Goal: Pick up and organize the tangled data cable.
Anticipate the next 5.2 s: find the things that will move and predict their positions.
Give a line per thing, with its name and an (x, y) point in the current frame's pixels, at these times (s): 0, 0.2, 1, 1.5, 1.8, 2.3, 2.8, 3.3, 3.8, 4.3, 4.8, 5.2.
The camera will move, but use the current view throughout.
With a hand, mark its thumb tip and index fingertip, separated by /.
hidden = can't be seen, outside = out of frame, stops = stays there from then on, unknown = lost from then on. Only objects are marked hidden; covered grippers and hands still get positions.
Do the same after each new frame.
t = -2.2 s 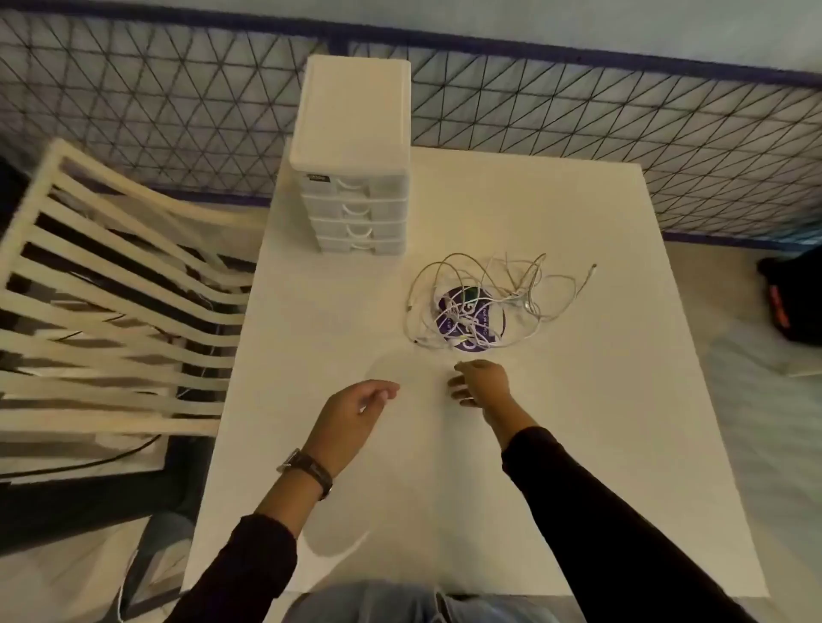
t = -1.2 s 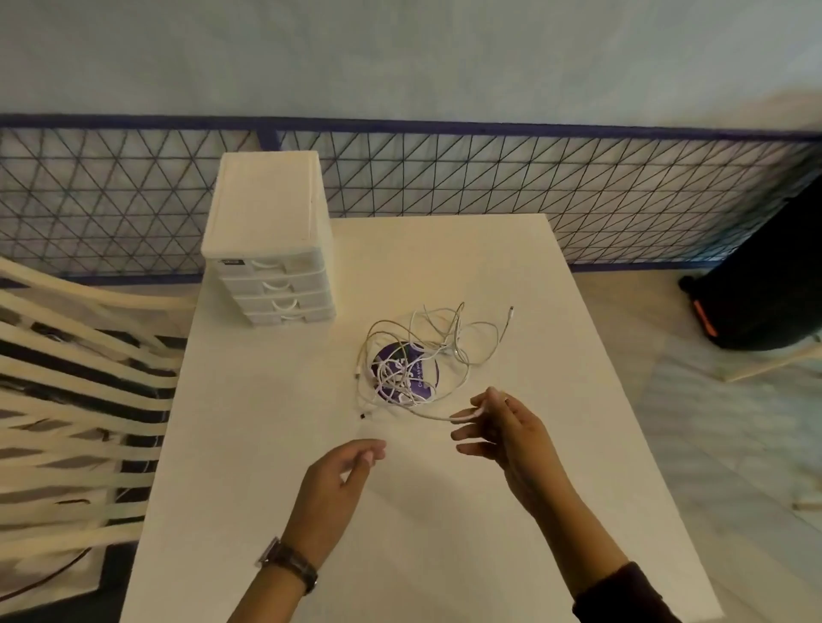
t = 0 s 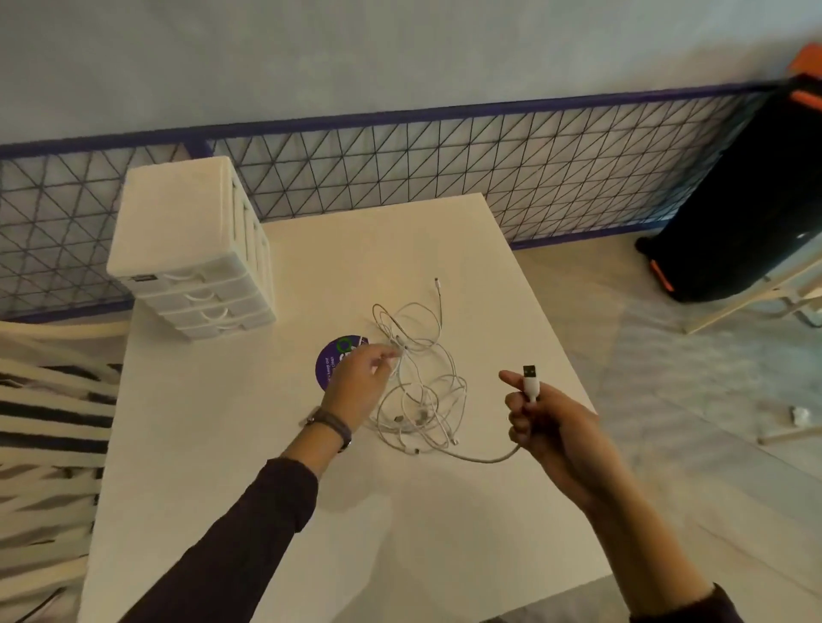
bunch of white USB cables: (419, 396) (424, 394) (422, 390) (418, 393) (406, 392) (322, 404) (300, 444) (351, 437) (401, 419) (414, 407) (376, 409) (395, 426)
left hand: (387, 358)/(402, 353) (391, 333)/(411, 320) (394, 431)/(403, 411) (391, 423)/(399, 406) (354, 333)/(359, 333) outside (236, 305)/(252, 295) (306, 325)/(318, 308) (376, 477)/(395, 478) (367, 452)/(361, 413) (300, 414)/(303, 400) (376, 392)/(387, 379)
right hand: (523, 402)/(498, 378) (522, 408)/(498, 398) (617, 416)/(582, 415) (617, 419)/(596, 403) (564, 389)/(539, 401) (428, 319)/(389, 323) (333, 330)/(299, 351) (410, 324)/(380, 324) (532, 358)/(506, 353) (552, 386)/(526, 368) (587, 394)/(561, 387) (503, 435)/(477, 433)

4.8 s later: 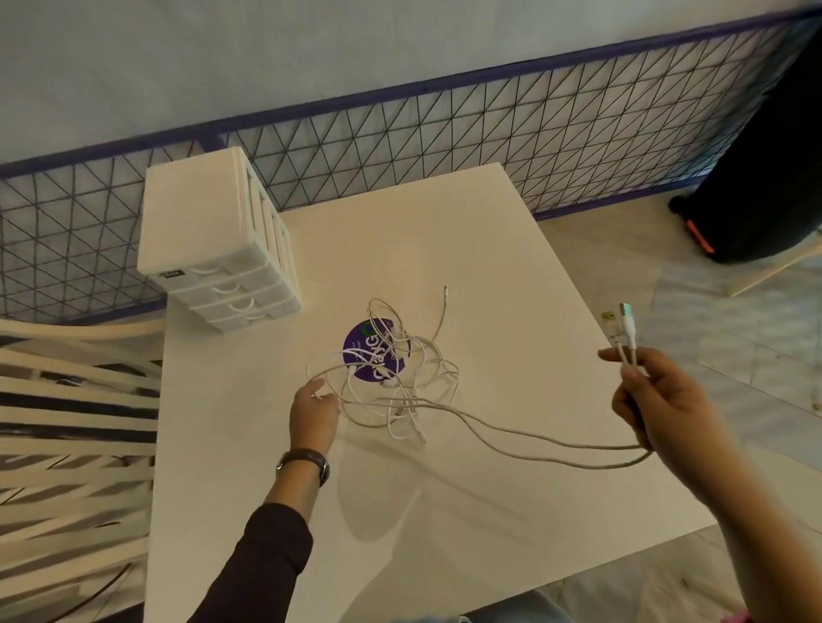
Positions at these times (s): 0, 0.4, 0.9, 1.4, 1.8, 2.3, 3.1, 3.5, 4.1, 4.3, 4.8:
bunch of white USB cables: (405, 388) (424, 404) (416, 413) (412, 430) (340, 454) (339, 433) (368, 435) (371, 434) (385, 431) (397, 427) (405, 433)
left hand: (331, 397)/(333, 384) (403, 372)/(414, 359) (396, 394)/(405, 396) (392, 332)/(399, 359) (191, 283)/(225, 281) (244, 247)/(271, 264) (358, 295)/(367, 304) (318, 391)/(327, 390) (359, 369)/(371, 362) (403, 371)/(413, 378) (425, 457)/(422, 459)
right hand: (626, 361)/(597, 356) (537, 408)/(509, 407) (545, 425)/(524, 433) (507, 387)/(485, 384) (416, 364)/(393, 371) (419, 338)/(405, 347) (407, 359)/(386, 359) (487, 358)/(472, 370) (503, 388)/(483, 408) (509, 398)/(491, 422) (509, 401)/(493, 421)

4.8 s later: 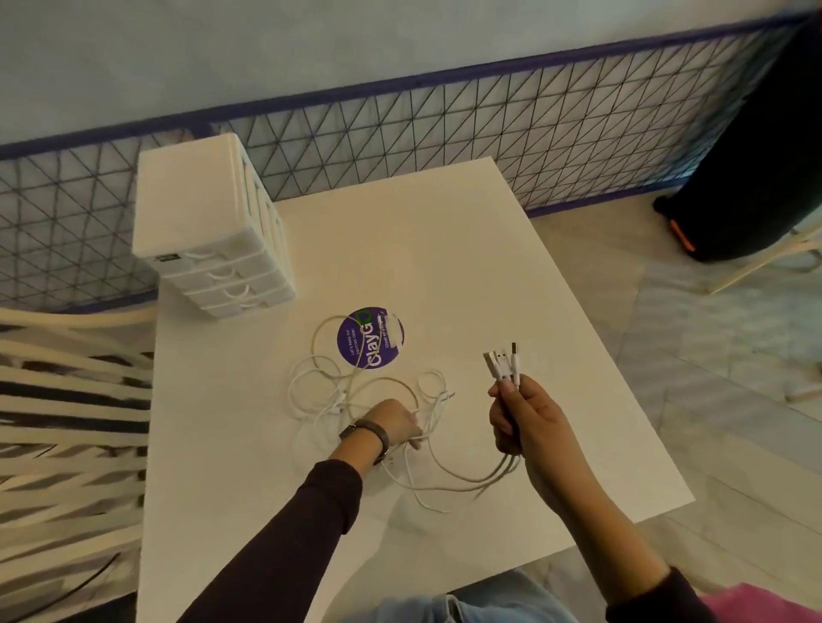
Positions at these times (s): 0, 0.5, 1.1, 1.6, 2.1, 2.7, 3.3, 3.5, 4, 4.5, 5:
bunch of white USB cables: (401, 414) (375, 422) (366, 404) (384, 406) (377, 377) (386, 387) (420, 400) (427, 403) (440, 407) (441, 401) (382, 420)
left hand: (419, 440)/(415, 442) (321, 337)/(331, 317) (48, 283)/(55, 266) (291, 313)/(293, 307) (401, 368)/(397, 359) (410, 370)/(414, 341) (345, 394)/(351, 376) (369, 416)/(383, 406) (404, 436)/(419, 432) (397, 386)/(398, 387) (316, 346)/(330, 327)
right hand: (503, 379)/(487, 398) (481, 369)/(461, 385) (558, 363)/(550, 362) (473, 337)/(465, 348) (405, 353)/(392, 358) (414, 357)/(401, 375) (545, 330)/(523, 342) (552, 352)/(533, 362) (555, 375)/(537, 385) (527, 363)/(505, 366) (438, 351)/(418, 354)

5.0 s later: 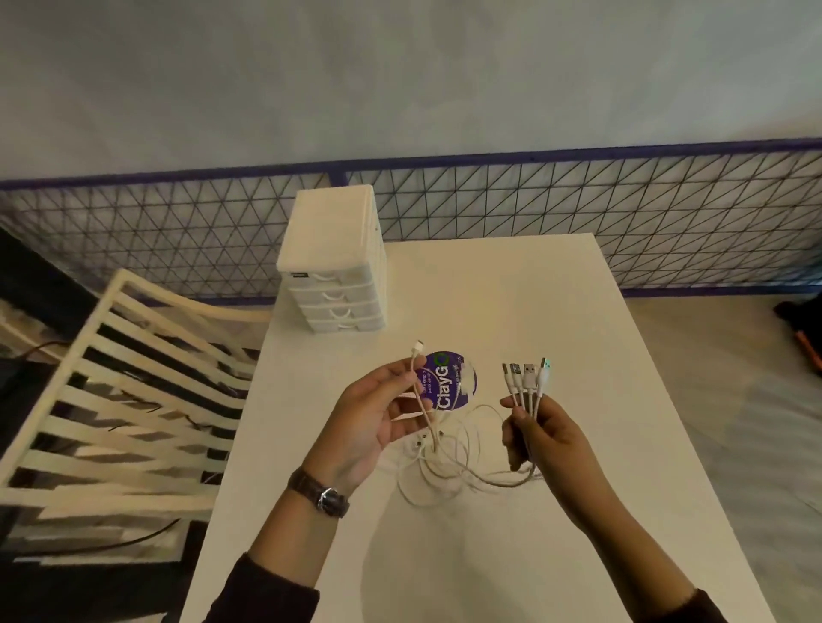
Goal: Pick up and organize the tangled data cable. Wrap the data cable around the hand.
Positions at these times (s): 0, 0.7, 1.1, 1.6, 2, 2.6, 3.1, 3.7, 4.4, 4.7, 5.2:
bunch of white USB cables: (456, 456) (460, 441) (456, 449) (446, 460) (443, 461) (444, 462) (442, 460) (442, 462) (443, 464) (442, 465) (449, 461)
left hand: (415, 374)/(429, 360) (474, 409)/(465, 386) (466, 417)/(468, 387) (470, 414)/(483, 360) (473, 411)/(480, 374) (461, 399)/(475, 376) (462, 409)/(479, 365) (467, 400)/(484, 375) (462, 401)/(479, 369) (463, 396)/(479, 363) (479, 408)/(501, 401)
right hand: (517, 406)/(498, 404) (475, 397)/(454, 399) (471, 412)/(452, 416) (448, 433)/(429, 449) (451, 423)/(428, 447) (452, 422)/(421, 435) (451, 434)/(437, 447) (450, 421)/(432, 436) (449, 417)/(427, 435) (449, 415)/(431, 433) (446, 424)/(435, 439)

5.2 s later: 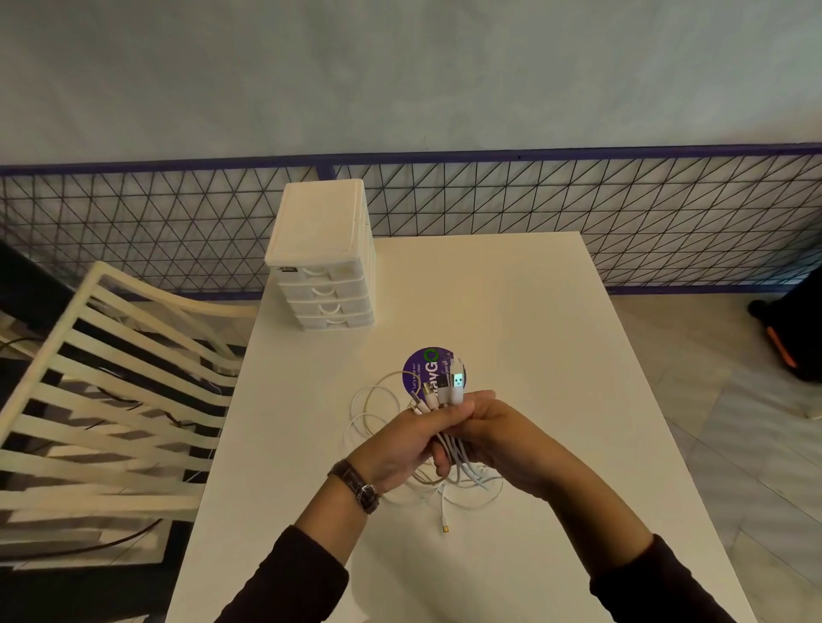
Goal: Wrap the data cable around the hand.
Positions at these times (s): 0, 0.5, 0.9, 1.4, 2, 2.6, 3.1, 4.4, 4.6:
bunch of white USB cables: (443, 456) (444, 455) (443, 448) (448, 441) (499, 401) (514, 349) (508, 337) (500, 345) (496, 350)
left hand: (474, 403)/(495, 396) (461, 369)/(500, 378) (458, 339)/(487, 365) (420, 294)/(432, 315) (362, 238)/(377, 238) (310, 239)/(319, 233) (282, 236)/(286, 226) (257, 260)/(255, 249) (249, 259)/(246, 246)
right hand: (440, 419)/(429, 435) (438, 407)/(427, 433) (442, 413)/(422, 420) (451, 405)/(433, 415) (486, 343)/(481, 367) (510, 271)/(505, 295) (491, 278)/(500, 296) (521, 311)/(500, 313) (509, 307)/(500, 311)

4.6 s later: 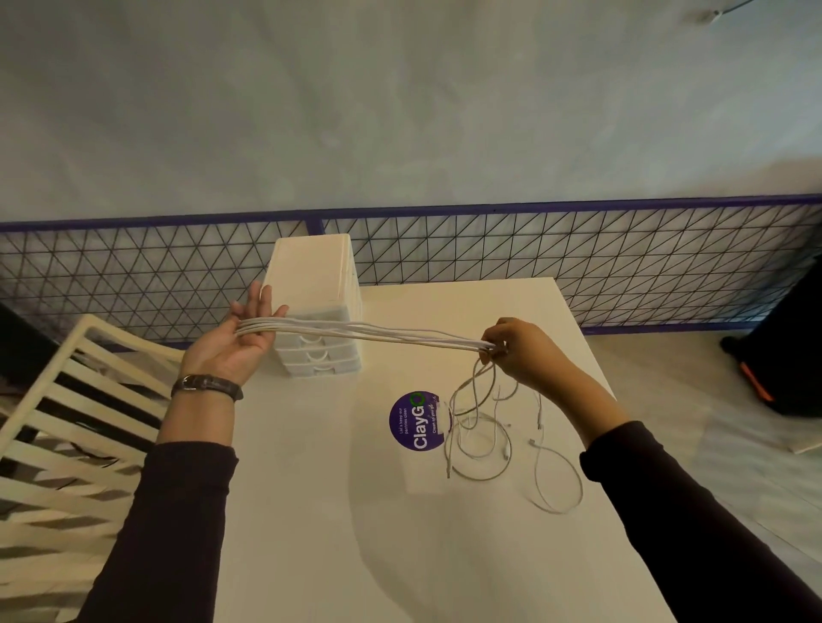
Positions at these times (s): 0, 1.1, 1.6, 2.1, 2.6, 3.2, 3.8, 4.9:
bunch of white USB cables: (475, 392) (442, 401) (436, 397) (436, 400) (432, 398) (432, 395) (426, 411) (416, 400)
left hand: (242, 311)/(239, 299) (215, 310)/(216, 301) (234, 324)/(233, 321) (241, 324)/(241, 319) (245, 315)/(246, 312) (245, 316)/(244, 314) (248, 317)/(248, 312) (382, 281)/(403, 291)
right hand: (486, 350)/(478, 355) (533, 352)/(558, 320) (491, 259)/(518, 262) (520, 266)/(513, 274) (531, 280)/(521, 281) (539, 262)/(516, 267) (536, 260)/(511, 237) (385, 312)/(376, 309)

